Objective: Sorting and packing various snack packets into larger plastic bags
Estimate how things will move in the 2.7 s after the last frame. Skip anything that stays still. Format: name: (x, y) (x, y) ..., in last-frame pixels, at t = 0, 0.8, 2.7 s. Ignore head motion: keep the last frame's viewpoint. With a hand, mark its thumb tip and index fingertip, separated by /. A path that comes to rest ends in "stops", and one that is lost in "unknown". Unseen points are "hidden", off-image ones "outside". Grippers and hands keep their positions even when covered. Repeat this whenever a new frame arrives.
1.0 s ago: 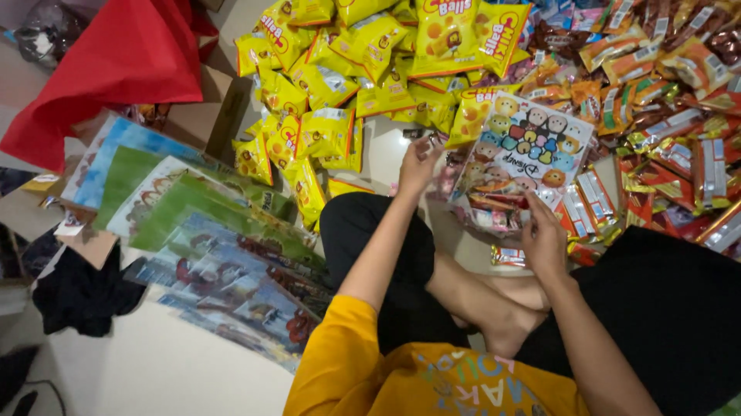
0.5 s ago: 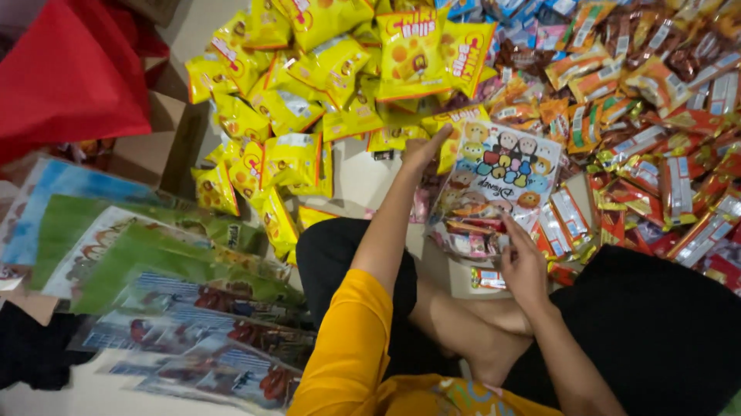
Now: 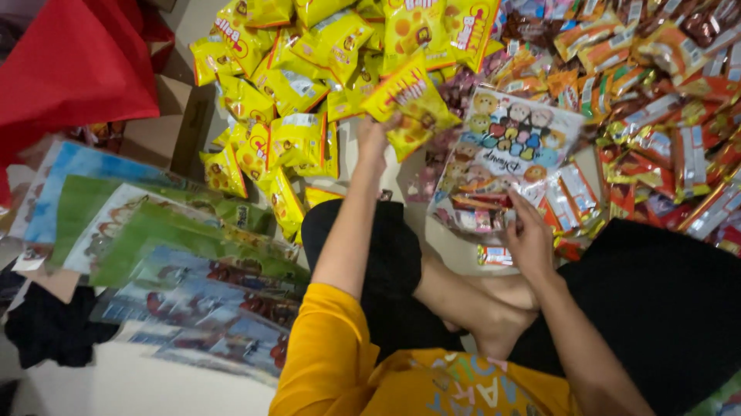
Disney Tsum Tsum plastic bag: (507, 162) (513, 158) (293, 143)
yellow Chiki Balls snack packet: (410, 106) (480, 200) hidden
left hand: (405, 115)/(389, 104) (462, 208)/(467, 180) (32, 218)/outside
right hand: (513, 224)/(509, 191) (506, 228)/(515, 196) (373, 221)/(372, 211)

